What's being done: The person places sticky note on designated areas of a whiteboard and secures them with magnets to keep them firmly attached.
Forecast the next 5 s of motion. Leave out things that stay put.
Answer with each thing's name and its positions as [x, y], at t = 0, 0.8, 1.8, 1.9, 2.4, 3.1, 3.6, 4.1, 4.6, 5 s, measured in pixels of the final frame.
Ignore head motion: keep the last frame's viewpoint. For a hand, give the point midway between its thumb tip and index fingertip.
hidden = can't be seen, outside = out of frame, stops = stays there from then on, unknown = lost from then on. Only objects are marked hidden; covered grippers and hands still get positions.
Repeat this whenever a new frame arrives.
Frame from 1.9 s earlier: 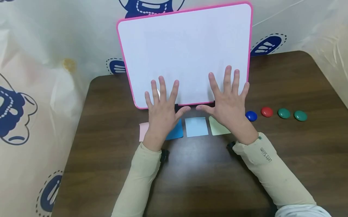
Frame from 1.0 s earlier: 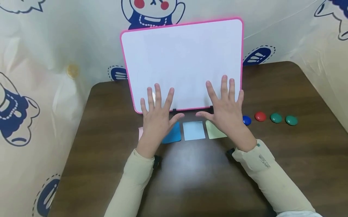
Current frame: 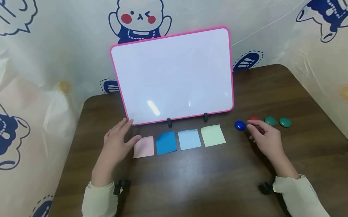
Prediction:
pink sticky note: [144, 147] [144, 147] [144, 147] [144, 147] [144, 147] [141, 150] [138, 149] [138, 145] [138, 142] [137, 141]
left hand: [131, 128] [123, 141] [123, 142] [124, 142] [128, 143] [128, 145] [127, 144] [126, 140] [126, 137] [125, 135]
right hand: [243, 124] [237, 125] [237, 126] [237, 127] [237, 128] stops

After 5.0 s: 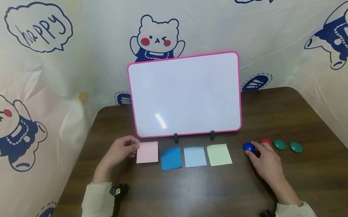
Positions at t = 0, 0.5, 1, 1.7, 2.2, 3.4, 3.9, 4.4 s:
pink sticky note: [147, 153] [147, 151] [146, 149] [147, 142] [147, 133] [146, 126] [145, 124] [146, 121]
left hand: [134, 145] [133, 144] [132, 142] [133, 134] [132, 125] [130, 117] [130, 115] [130, 113]

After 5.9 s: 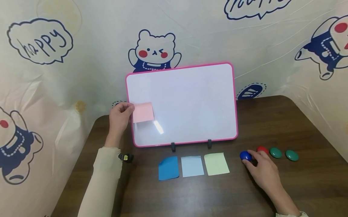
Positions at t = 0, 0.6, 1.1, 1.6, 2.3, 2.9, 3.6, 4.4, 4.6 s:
pink sticky note: [143, 113] [141, 108] stops
left hand: [127, 105] [126, 101] stops

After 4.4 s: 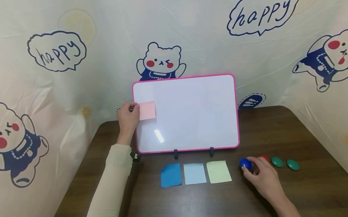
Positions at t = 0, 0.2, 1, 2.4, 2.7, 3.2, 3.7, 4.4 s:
round blue magnet: [245, 164] [243, 161] [232, 147] [219, 138] [215, 135] [209, 132] [202, 126] [187, 117]
right hand: [240, 165] [237, 162] [227, 149] [214, 140] [211, 138] [204, 134] [196, 129] [181, 118]

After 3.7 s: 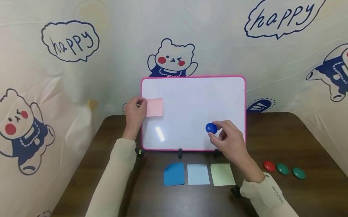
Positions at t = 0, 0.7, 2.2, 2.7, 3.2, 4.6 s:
round blue magnet: [212, 128] [197, 117] [164, 101] [155, 99] [154, 100] [154, 103]
right hand: [205, 129] [191, 118] [157, 102] [149, 100] [148, 100] [147, 103]

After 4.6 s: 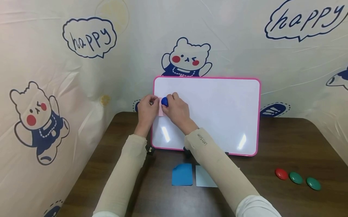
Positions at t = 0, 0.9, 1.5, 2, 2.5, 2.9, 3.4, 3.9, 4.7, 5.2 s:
left hand: [153, 98] [149, 101] [149, 108] [154, 122] [157, 137] [162, 144] [170, 150] [174, 157] [175, 166] [174, 169]
right hand: [159, 102] [169, 102] [182, 113] [209, 126] [249, 145] [275, 161] [279, 172] [277, 171] [275, 173] [275, 174]

